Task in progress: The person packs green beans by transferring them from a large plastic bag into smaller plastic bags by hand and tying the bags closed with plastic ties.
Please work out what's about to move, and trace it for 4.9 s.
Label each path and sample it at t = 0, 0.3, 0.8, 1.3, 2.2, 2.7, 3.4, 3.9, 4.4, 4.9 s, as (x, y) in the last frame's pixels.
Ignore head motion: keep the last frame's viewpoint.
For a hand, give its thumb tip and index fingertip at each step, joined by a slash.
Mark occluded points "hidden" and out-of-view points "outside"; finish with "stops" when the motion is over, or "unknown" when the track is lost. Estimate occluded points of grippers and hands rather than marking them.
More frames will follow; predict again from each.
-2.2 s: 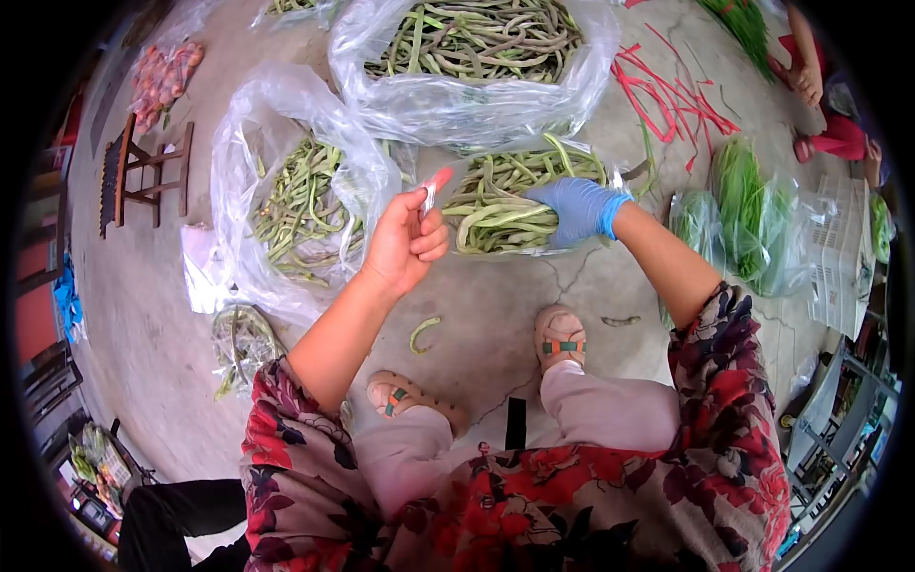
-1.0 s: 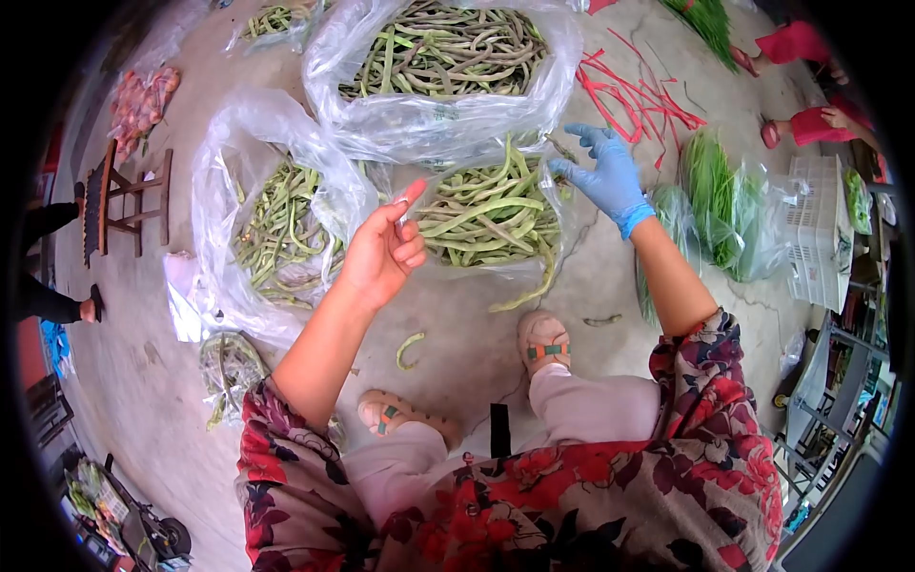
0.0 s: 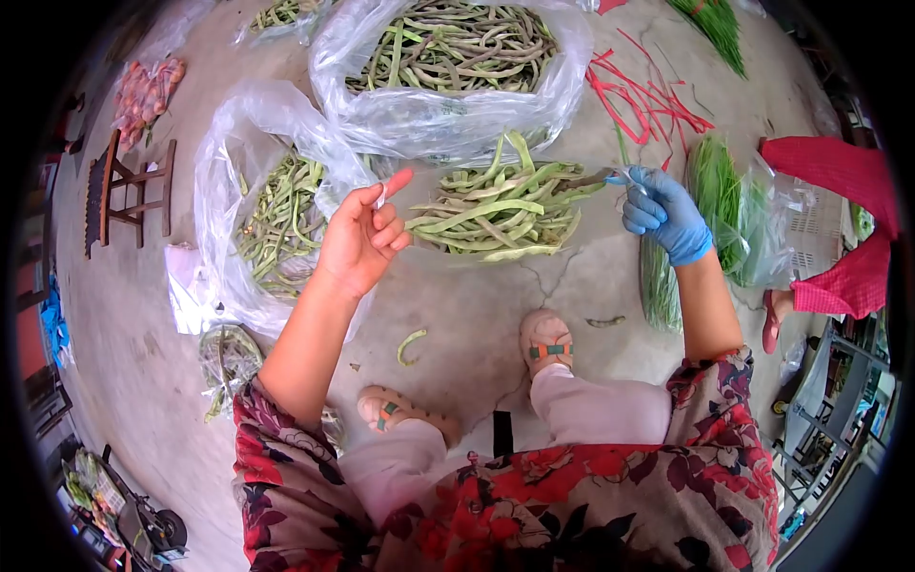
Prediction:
small clear plastic bag of green beans: (497, 209) (502, 215) (497, 215) (496, 220) (499, 218) (501, 219) (509, 212) (511, 211) (514, 209) (514, 221)
long pale green bean pod: (520, 252) (534, 269) (552, 304) (532, 302) hidden hidden hidden hidden hidden hidden
long purplish bean pod: hidden hidden hidden hidden (557, 207) (521, 219) (515, 214) (510, 211) (521, 188) (519, 206)
left hand: (378, 189)/(408, 180) (372, 188)/(387, 191) (408, 196)/(423, 197) (403, 198)/(418, 197) (411, 197)/(436, 183) (412, 198)/(435, 184) (442, 189)/(456, 165) (418, 177)/(439, 164) (382, 193)/(418, 191) (444, 199)/(467, 196)
right hand: (643, 171)/(628, 184) (638, 173)/(638, 198) (580, 279)/(554, 238) (560, 282)/(540, 269) (556, 108)/(524, 122) (554, 164)/(550, 174) (518, 172)/(512, 162) (596, 188)/(616, 162) (666, 163)/(640, 163) (601, 188)/(586, 174)

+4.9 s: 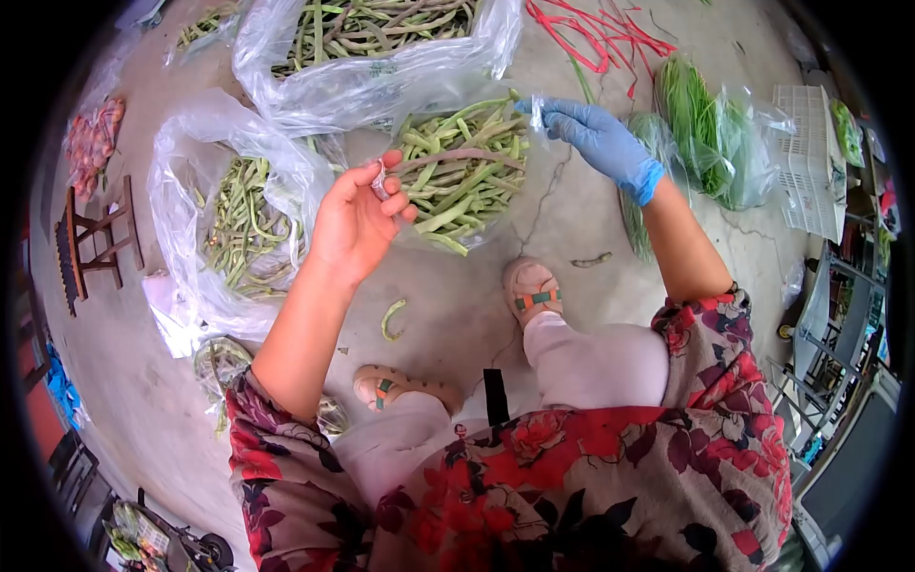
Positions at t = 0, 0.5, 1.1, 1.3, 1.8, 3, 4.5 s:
small clear plastic bag of green beans: (457, 172) (477, 174) (459, 172) (452, 177) (401, 202) (383, 211) (408, 185)
short dark bean pod: (590, 262) (577, 248) (561, 233) (514, 225) hidden hidden hidden
curved light green bean pod: (387, 317) (387, 317) (387, 317) (387, 317) (387, 317) (386, 187) hidden
long purplish bean pod: (460, 154) (489, 161) (469, 158) (460, 161) (404, 184) hidden (409, 167)
left hand: (372, 165)/(399, 156) (429, 168)/(451, 165) (415, 176)/(433, 171) (390, 179)/(409, 173) (318, 198)/(343, 191) (324, 207)/(337, 204) (367, 241)/(340, 235)
right hand: (552, 119)/(534, 106) (573, 244)/(574, 240) (567, 242)/(565, 239) (517, 236)/(517, 225) (402, 304)/(400, 299) (358, 209)/(356, 202) (457, 148)/(484, 94)

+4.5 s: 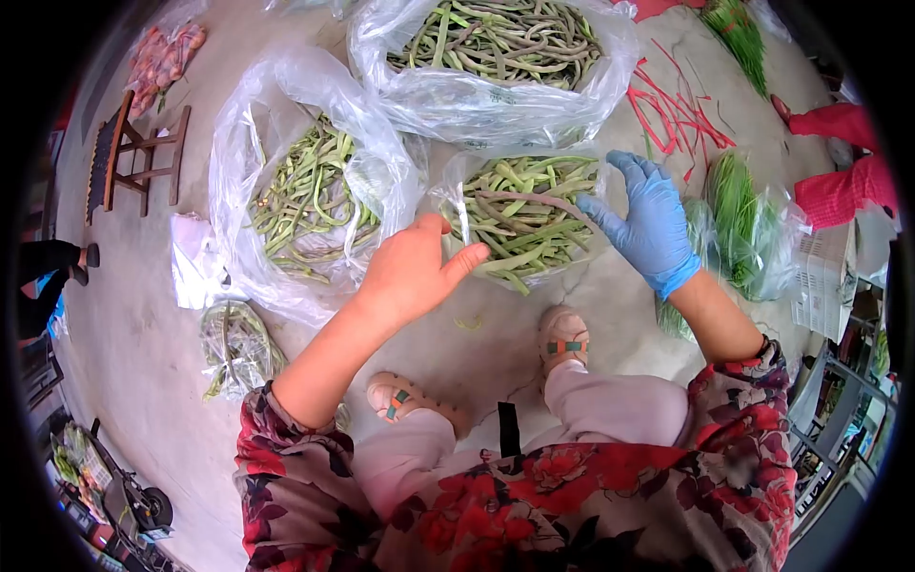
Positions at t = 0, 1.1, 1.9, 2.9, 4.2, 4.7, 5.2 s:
small clear plastic bag of green beans: (526, 214) (564, 195) (542, 209) (541, 208) (555, 221) (549, 223) (556, 219)
long purplish bean pod: (532, 199) (560, 174) (541, 200) hidden hidden hidden hidden
left hand: (479, 252)/(440, 238) (459, 162)/(474, 162) (468, 192)/(481, 196) (472, 176)/(484, 180) (500, 199)/(504, 174) (492, 201)/(497, 181) (448, 195)/(468, 197)
right hand: (582, 198)/(612, 159) (665, 167)/(641, 159) (560, 244)/(561, 235) (596, 187)/(596, 199) (598, 206)/(597, 194) (613, 208)/(605, 213) (664, 202)/(655, 211)

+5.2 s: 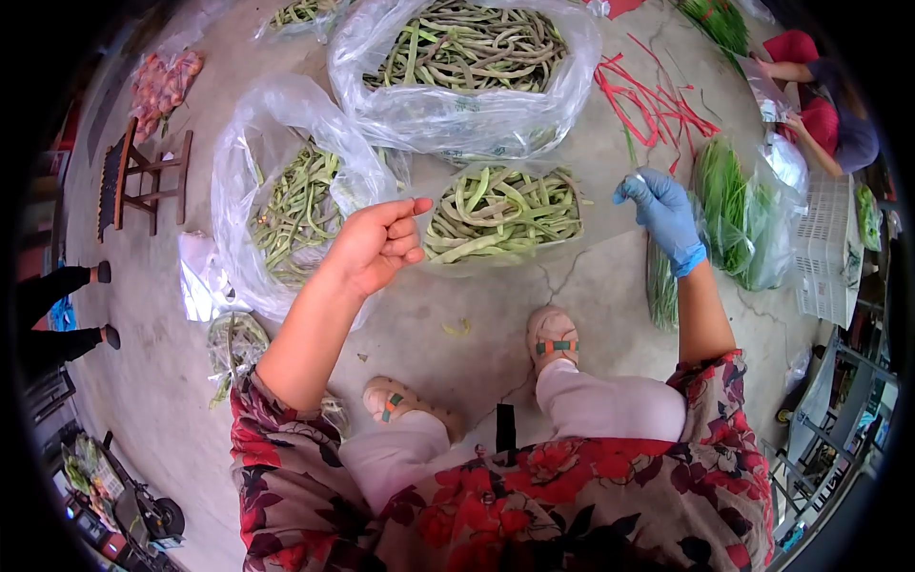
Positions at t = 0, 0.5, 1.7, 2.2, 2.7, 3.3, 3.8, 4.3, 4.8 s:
small clear plastic bag of green beans: (503, 212) (486, 218) (478, 211) (478, 211) (482, 216) (484, 219) (496, 195) (462, 204) (490, 206)
left hand: (404, 199)/(424, 200) (406, 186)/(417, 184) (483, 213)/(481, 210) (408, 168)/(384, 152) (414, 220)/(426, 224) (404, 192)/(420, 190) (446, 202)/(461, 188) (526, 191)/(532, 199) (488, 213)/(497, 225)
right hand: (622, 186)/(616, 197) (576, 172)/(578, 159) (507, 202)/(500, 212) (502, 276)/(505, 253) (571, 195)/(564, 214) (575, 153)/(551, 160) (553, 184)/(530, 170) (506, 221)/(500, 225) (538, 214)/(543, 221)

